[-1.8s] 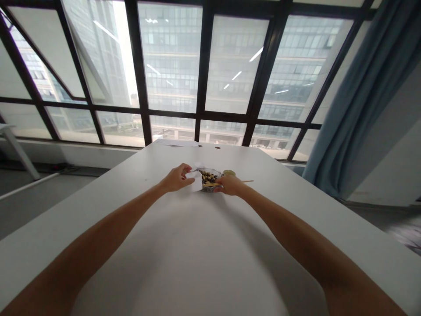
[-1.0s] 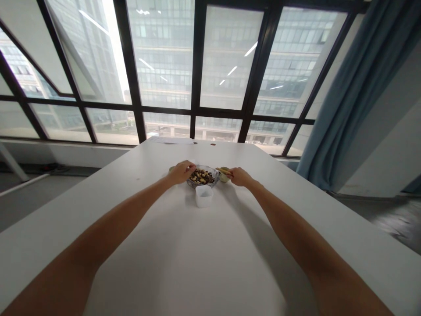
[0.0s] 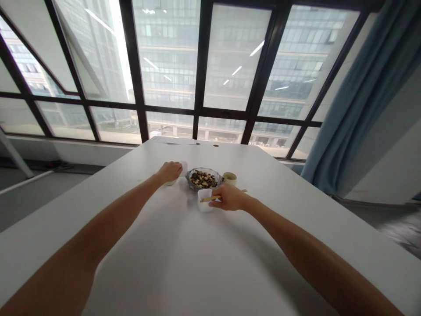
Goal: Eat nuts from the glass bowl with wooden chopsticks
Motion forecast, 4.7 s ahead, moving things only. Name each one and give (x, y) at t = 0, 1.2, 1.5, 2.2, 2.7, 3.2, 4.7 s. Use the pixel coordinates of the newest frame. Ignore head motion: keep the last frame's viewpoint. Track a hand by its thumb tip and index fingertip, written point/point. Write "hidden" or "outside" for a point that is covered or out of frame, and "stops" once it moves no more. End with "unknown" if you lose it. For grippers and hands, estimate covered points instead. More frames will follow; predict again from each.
wooden chopsticks: (222, 196) (231, 165) (234, 161) (228, 168) (231, 164) stops
white plastic cup: (205, 200) (202, 191) (202, 191) (204, 189) (201, 190) stops
white plastic cup: (182, 168) (184, 186) (184, 186) hidden hidden hidden hidden
left hand: (182, 168)/(180, 171) (170, 177)/(173, 174) (173, 175)/(177, 174) (205, 193)/(203, 179) (202, 198)/(202, 182) (200, 199)/(202, 184) (202, 195)/(198, 180)
right hand: (210, 205)/(215, 203) (225, 160)/(228, 172) (231, 151)/(228, 165) (217, 163)/(220, 172) (228, 155)/(226, 165) (234, 152)/(230, 162) (233, 147)/(231, 161)

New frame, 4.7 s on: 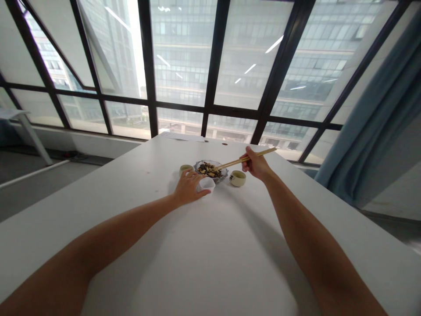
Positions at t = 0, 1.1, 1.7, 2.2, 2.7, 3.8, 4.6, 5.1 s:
wooden chopsticks: (243, 160) (228, 168) (230, 177) (244, 168) (242, 169) (230, 169) (233, 170) (251, 163)
glass bowl of nuts: (211, 171) (210, 171) (211, 179) (214, 188) stops
white plastic cup: (207, 185) (196, 180) (189, 173) (189, 172) (197, 168) (210, 170) stops
green ceramic teacup: (186, 171) (186, 171) (185, 164) (185, 163) (192, 159) (204, 162) stops
green ceramic teacup: (237, 179) (237, 179) (237, 179) (239, 179) (234, 175) (222, 174) stops
left hand: (210, 191)/(207, 177) (199, 183)/(197, 170) (192, 174)/(189, 164) (192, 175)/(187, 164) (195, 168)/(197, 166) (205, 170)/(207, 168) (199, 161)/(199, 161) (196, 160)/(197, 163)
right hand: (246, 144)/(242, 158) (218, 167)/(218, 171) (211, 180)/(215, 178) (237, 169)/(238, 169) (238, 171)/(237, 170) (225, 171)/(224, 170) (226, 168)/(226, 170) (250, 147)/(235, 165)

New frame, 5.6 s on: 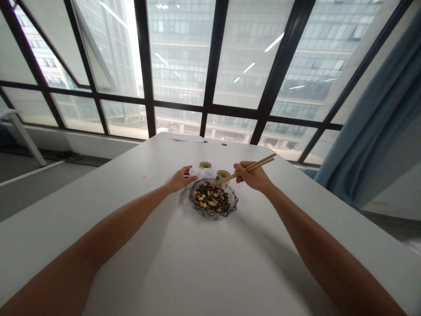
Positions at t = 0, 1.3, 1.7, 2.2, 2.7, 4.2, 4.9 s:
wooden chopsticks: (245, 169) (244, 171) (246, 178) (252, 194) (253, 195) (257, 199) (256, 199)
left hand: (198, 177)/(193, 166) (195, 181)/(190, 167) (195, 182)/(191, 167) (193, 183)/(187, 170) (196, 182)/(191, 169) (209, 180)/(210, 169) (207, 178)/(209, 165)
right hand: (232, 163)/(236, 177) (231, 168)/(235, 178) (237, 171)/(236, 181) (251, 184)/(244, 192) (250, 186)/(244, 193) (257, 190)/(248, 196) (255, 190)/(248, 197)

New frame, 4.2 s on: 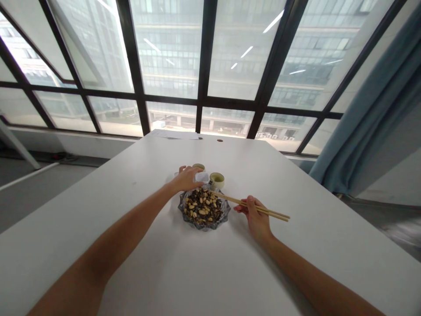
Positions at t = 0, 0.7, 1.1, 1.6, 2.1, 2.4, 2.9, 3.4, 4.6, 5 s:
wooden chopsticks: (251, 205) (249, 206) (248, 205) (242, 182) (241, 179) (244, 180) (252, 180) (255, 191) (251, 185) (251, 188)
green ceramic teacup: (199, 168) (199, 168) (199, 168) (199, 168) (198, 168) (195, 167) (161, 177) (180, 179) stops
left hand: (203, 184)/(203, 172) (200, 182)/(202, 168) (198, 182)/(203, 171) (200, 181)/(201, 171) (192, 168)/(198, 167) (189, 167)/(192, 169) (159, 178)/(158, 181) (180, 180)/(179, 184) (183, 186)/(178, 173) (184, 186)/(178, 173)
right hand: (250, 196)/(242, 201) (249, 197)/(242, 202) (248, 197)/(241, 203) (232, 173)/(231, 177) (239, 169)/(230, 178) (243, 170)/(234, 178) (248, 171)/(240, 177) (248, 179)/(239, 189) (232, 182)/(237, 192) (230, 186)/(240, 199)

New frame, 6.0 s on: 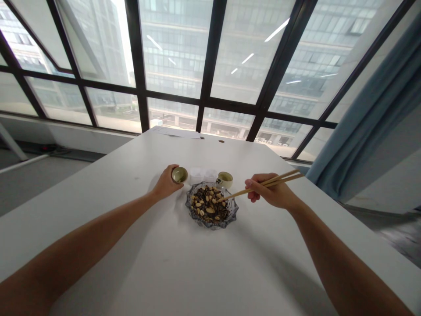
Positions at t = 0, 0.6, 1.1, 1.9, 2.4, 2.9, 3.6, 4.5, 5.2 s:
wooden chopsticks: (261, 186) (267, 181) (273, 175) (287, 174) (278, 174) (264, 185) (266, 181) (272, 177) (259, 180)
green ceramic teacup: (225, 180) (225, 180) (225, 180) (237, 176) (232, 179) (227, 180) stops
left hand: (182, 184)/(178, 167) (186, 182)/(177, 168) (211, 174)/(208, 159) (234, 184)/(239, 169) (236, 188)/(229, 175) (220, 175)/(218, 166) (188, 179)/(176, 165) stops
right hand: (244, 181)/(248, 193) (252, 174)/(251, 183) (260, 167)/(260, 178) (271, 165)/(271, 177) (272, 163)/(266, 177) (251, 178)/(252, 191) (252, 173)/(252, 185) (261, 166)/(257, 177) (249, 174)/(249, 180)

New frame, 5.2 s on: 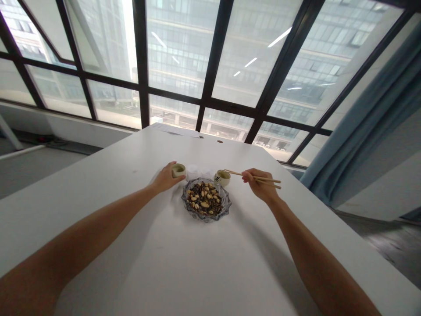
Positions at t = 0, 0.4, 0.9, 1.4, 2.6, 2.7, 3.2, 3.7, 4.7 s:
wooden chopsticks: (253, 178) (258, 176) (244, 187) (244, 185) (241, 186) (241, 186) (241, 190) (247, 206) (241, 202)
right hand: (244, 171)/(243, 178) (253, 164)/(247, 175) (233, 181)/(233, 191) (232, 179)/(231, 188) (230, 180)/(230, 189) (231, 180)/(230, 189) (235, 179)/(230, 191) (246, 195)/(236, 202) (249, 192)/(236, 200)

